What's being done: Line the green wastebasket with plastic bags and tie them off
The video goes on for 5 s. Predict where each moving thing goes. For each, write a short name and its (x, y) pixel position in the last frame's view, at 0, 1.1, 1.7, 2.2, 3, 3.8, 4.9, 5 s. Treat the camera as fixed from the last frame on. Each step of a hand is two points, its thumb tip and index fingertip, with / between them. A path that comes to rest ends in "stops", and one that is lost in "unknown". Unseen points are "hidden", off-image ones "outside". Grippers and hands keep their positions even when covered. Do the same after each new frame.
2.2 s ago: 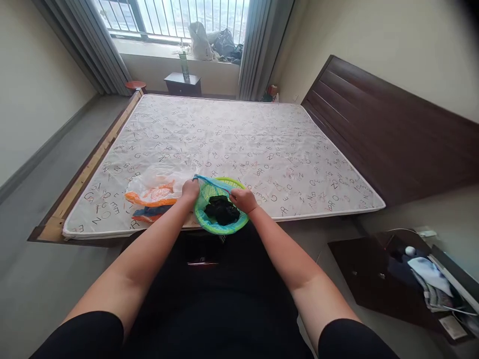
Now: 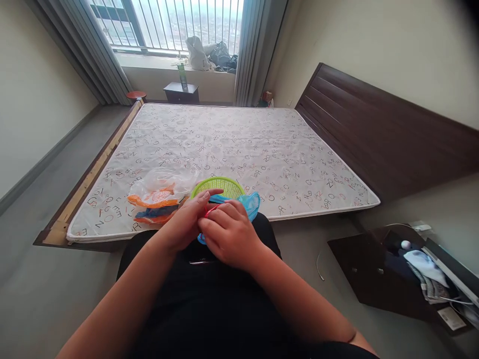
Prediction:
blue bag with red drawstring: (238, 208) (225, 210) (222, 208) (223, 205) (220, 203) (218, 208) (220, 220) (220, 220)
left hand: (211, 193)/(223, 192) (210, 183)/(213, 185) (198, 192)/(199, 173) (162, 183)/(156, 198) (169, 182)/(168, 177) (178, 188)/(176, 185) (226, 212)/(225, 215) (230, 216)/(231, 217)
right hand: (208, 231)/(197, 229) (213, 214)/(213, 201) (253, 174)/(249, 178) (279, 179)/(277, 187) (291, 183)/(279, 199) (283, 181)/(277, 196) (228, 187)/(232, 186) (227, 187)/(229, 184)

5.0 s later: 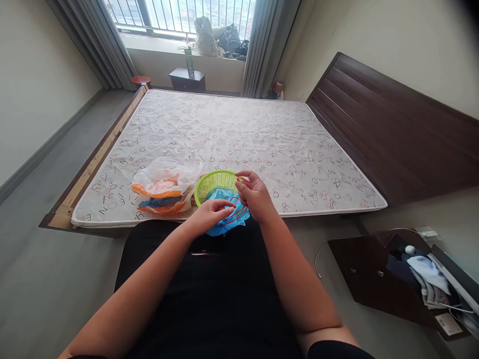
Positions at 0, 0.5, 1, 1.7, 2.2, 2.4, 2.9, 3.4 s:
left hand: (236, 210)/(236, 212) (236, 210)/(237, 219) (225, 196)/(226, 204) (228, 206)/(228, 213) (229, 214)/(234, 215) (225, 213)/(230, 217) (204, 205)/(213, 209) (234, 213)/(236, 213)
right hand: (235, 181)/(237, 177) (231, 198)/(228, 192) (226, 210)/(229, 217) (225, 203)/(224, 203) (228, 198)/(223, 191) (246, 185)/(246, 178) (256, 183)/(258, 184) (249, 179)/(248, 172)

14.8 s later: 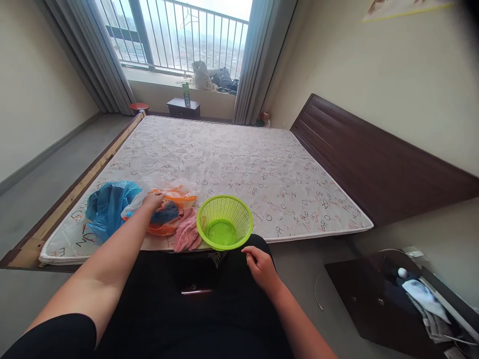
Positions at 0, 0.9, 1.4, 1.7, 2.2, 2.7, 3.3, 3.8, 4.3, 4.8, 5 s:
white plastic bag with orange print: hidden (194, 191) (222, 188) (230, 192) (222, 211) (223, 213) (223, 217) (223, 223) (225, 226) (219, 225) (219, 222)
right hand: (248, 253)/(241, 252) (231, 215)/(228, 208) (258, 201)/(257, 196) (248, 207)/(245, 202) (243, 222)/(248, 213) (250, 219)/(254, 212) (240, 210)/(238, 207) (247, 219)/(242, 222) (246, 243)/(249, 242) (247, 239)/(246, 243) (250, 236)/(248, 238)

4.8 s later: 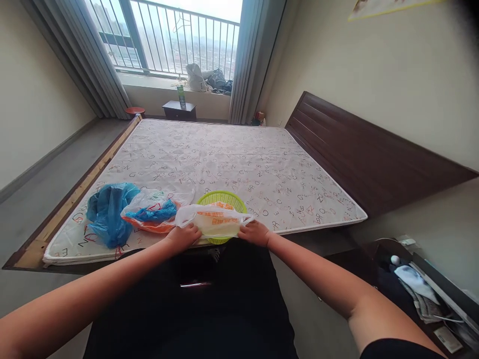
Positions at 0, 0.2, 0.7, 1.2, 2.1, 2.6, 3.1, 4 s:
green plastic wastebasket: (221, 216) (221, 216) (221, 216) (221, 216) (221, 216) (231, 224) (223, 222) (231, 211)
white plastic bag with orange print: (215, 220) (215, 218) (219, 210) (211, 215) (222, 220) (223, 217) (225, 217) (228, 209)
left hand: (196, 237)/(196, 240) (198, 237)/(195, 237) (203, 231)/(201, 224) (206, 236)/(206, 221) (209, 227)/(201, 219) unknown
right hand: (243, 233)/(242, 237) (246, 229)/(244, 232) (234, 235)/(234, 226) (235, 222)/(229, 216) (228, 246)/(227, 243) (222, 202)/(215, 193) (245, 206)/(246, 205) (250, 220)/(249, 214)

